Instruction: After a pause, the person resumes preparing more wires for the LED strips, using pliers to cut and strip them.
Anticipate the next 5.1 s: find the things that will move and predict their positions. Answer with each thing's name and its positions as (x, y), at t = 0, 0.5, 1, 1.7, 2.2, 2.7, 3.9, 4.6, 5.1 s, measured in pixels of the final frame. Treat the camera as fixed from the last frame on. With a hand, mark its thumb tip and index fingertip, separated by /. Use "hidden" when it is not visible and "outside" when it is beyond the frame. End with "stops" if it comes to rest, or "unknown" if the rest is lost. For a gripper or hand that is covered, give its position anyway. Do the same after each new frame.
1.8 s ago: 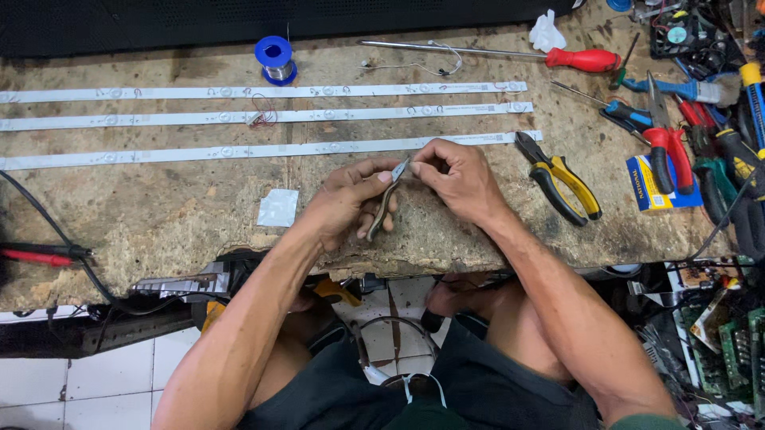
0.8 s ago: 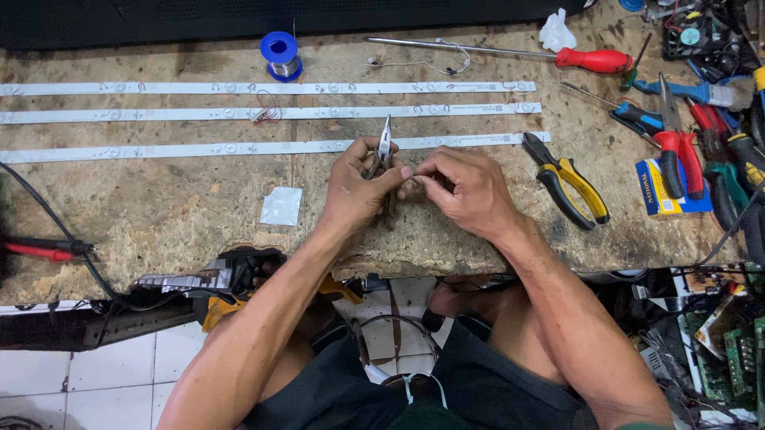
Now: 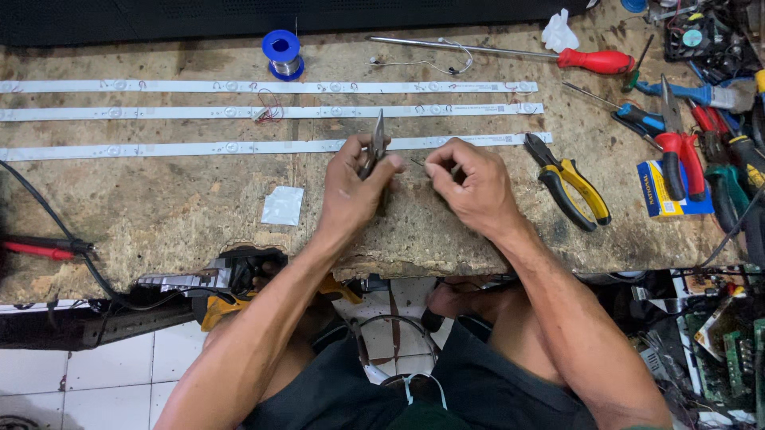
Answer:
brown-handled needle-nose pliers: (378, 153) (404, 182) (402, 184) (402, 184) (403, 185) (406, 185) (406, 193) stops
yellow and black cutting pliers: (561, 176) (561, 176) (561, 176) (561, 176) (561, 176) (561, 176) (479, 182) stops
short thin wire: (422, 165) (437, 149) (435, 153) (435, 154) (433, 152) (435, 157) (430, 157) stops
left hand: (399, 159)/(386, 144) (415, 194)/(403, 184) (421, 195)/(397, 213) (419, 188)/(393, 210) (424, 190)/(400, 218) (423, 187)/(395, 209) (412, 180)/(424, 153) stops
right hand: (427, 167)/(425, 165) (450, 146)/(447, 150) (442, 150)/(442, 156) (439, 155)/(441, 159) (444, 153)/(438, 154) (443, 160)/(440, 159) (466, 199)/(490, 203) stops

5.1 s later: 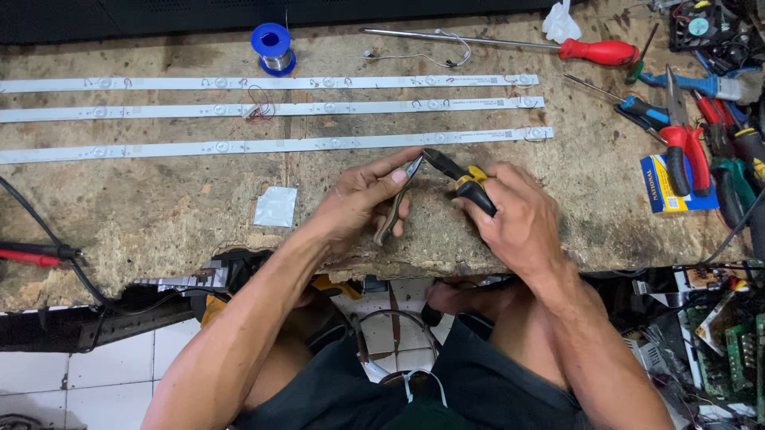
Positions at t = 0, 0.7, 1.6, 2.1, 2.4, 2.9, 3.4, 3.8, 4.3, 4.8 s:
yellow and black cutting pliers: (472, 183) (472, 184) (476, 178) (530, 174) (530, 174) (530, 174) (530, 174) (530, 174) (512, 168) (516, 162)
left hand: (403, 175)/(418, 152) (396, 169)/(413, 147) (400, 170)/(417, 153) (415, 198)/(428, 165) (415, 203)/(425, 170) (415, 187)/(422, 148) (416, 190)/(424, 151) (414, 190)/(422, 154) (405, 184)/(416, 152) (399, 180)/(414, 149)
right hand: (457, 195)/(482, 201) (459, 196)/(475, 208) (461, 190)/(477, 199) (454, 161)/(446, 154) (441, 167)/(438, 162) (434, 160)/(428, 161) (435, 161)/(431, 159) (437, 153)/(433, 154) (475, 157)/(484, 152) (525, 178)/(523, 200)

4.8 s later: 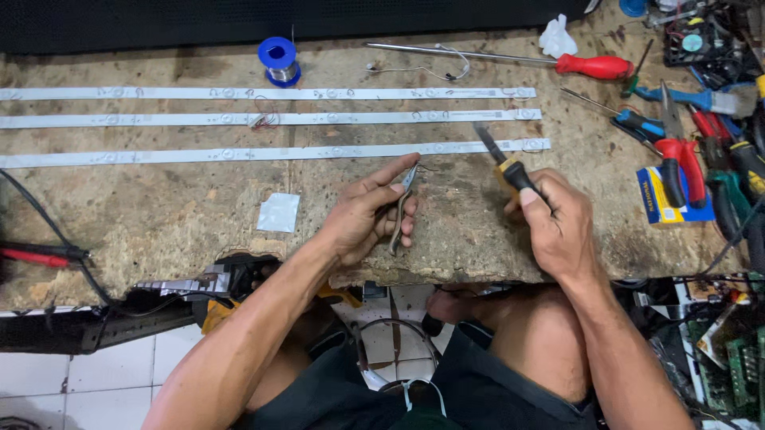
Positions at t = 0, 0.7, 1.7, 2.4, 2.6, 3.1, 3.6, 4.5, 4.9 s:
yellow and black cutting pliers: (513, 172) (464, 187) (463, 188) (462, 188) (462, 188) (463, 189) (467, 192) (543, 179) (547, 182)
right hand: (521, 187)/(520, 209) (461, 210)/(477, 202) (458, 208)/(476, 204) (470, 207)/(478, 209) (472, 212)/(483, 212) (457, 212)/(475, 203) (456, 211)/(479, 207) (530, 195)/(555, 188) (433, 173)/(430, 165)

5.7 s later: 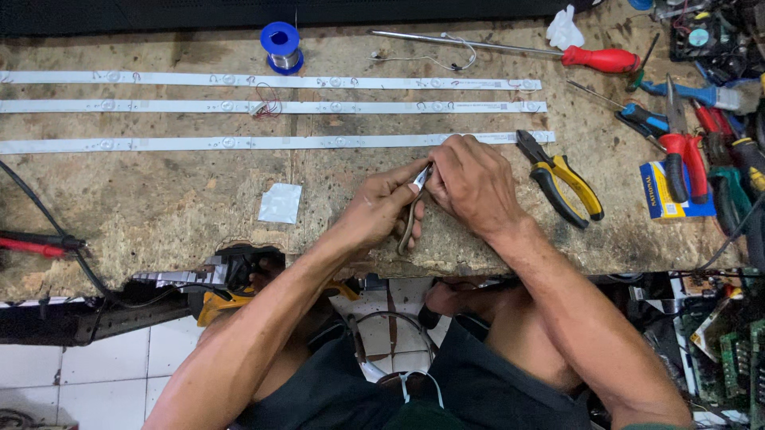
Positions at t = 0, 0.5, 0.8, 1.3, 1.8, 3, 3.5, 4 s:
brown-handled needle-nose pliers: (412, 198) (405, 197) (406, 195) (410, 198) (406, 198) (415, 182) (418, 185) (399, 179)
short thin wire: (432, 164) (426, 162) (429, 159) (430, 164) (428, 164) (442, 156) (444, 158) (422, 145)
left hand: (417, 187)/(430, 162) (405, 186)/(419, 168) (405, 185)/(421, 167) (412, 186)/(427, 165) (405, 187)/(420, 168) (423, 189)/(435, 155) (428, 190)/(440, 158) (408, 180)/(419, 146)
right hand: (439, 160)/(438, 165) (477, 143)/(475, 143) (439, 157)/(428, 156) (439, 161)/(432, 164) (481, 141)/(476, 142) (450, 162)/(446, 150) (452, 161)/(447, 156) (493, 143)/(483, 140)

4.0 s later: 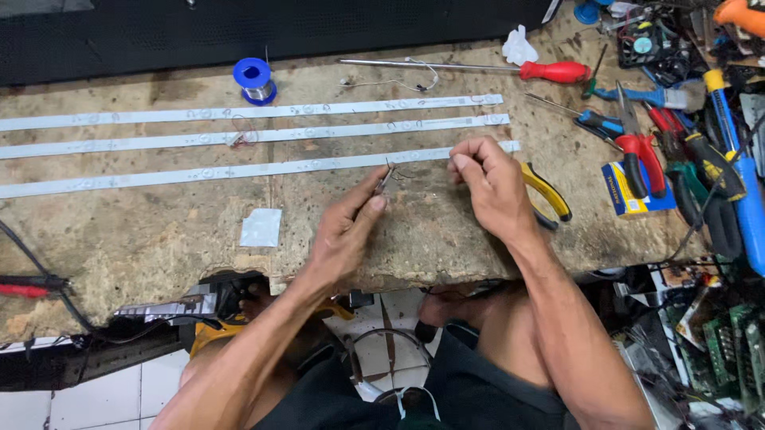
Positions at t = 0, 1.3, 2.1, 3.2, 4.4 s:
short thin wire: (392, 165) (408, 176) (394, 172) (401, 176) (386, 167)
left hand: (381, 199)/(389, 166) (391, 209)/(402, 177) (385, 204)/(392, 170) (390, 206)/(401, 174) (365, 203)/(362, 190)
right hand: (460, 159)/(451, 157) (415, 175)/(412, 175) (485, 155)/(481, 154) (406, 182)/(403, 173) (387, 168)/(396, 165)

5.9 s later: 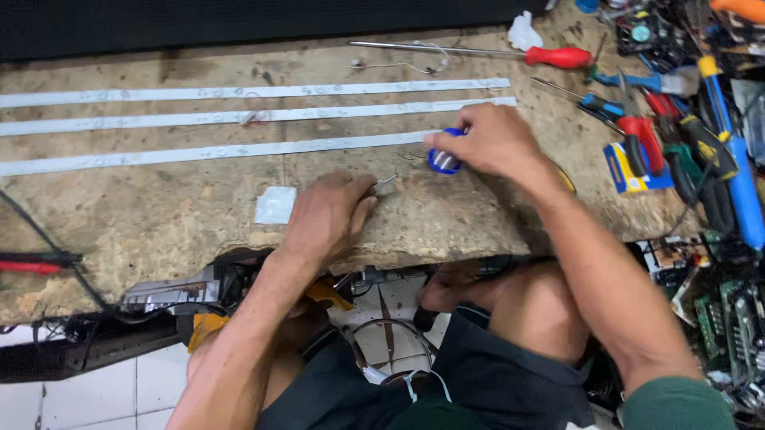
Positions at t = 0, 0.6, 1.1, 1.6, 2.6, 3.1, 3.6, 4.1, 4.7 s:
brown-handled needle-nose pliers: (367, 190) (380, 192) (390, 201) (390, 201) (390, 194) stops
orange soldering iron: (732, 5) hidden hidden hidden (531, 229) (526, 228) (527, 228) (545, 224) (532, 229)
short thin wire: (394, 176) (407, 177) (417, 188) stops
left hand: (372, 202)/(373, 184) (386, 204)/(384, 190) (398, 209)/(393, 193) (396, 209)/(393, 192) (391, 204)/(397, 185) (393, 199)/(396, 190) (393, 200)/(396, 189) stops
right hand: (427, 145)/(453, 143) (498, 108)/(495, 99) (724, 2)/(700, 13) unknown

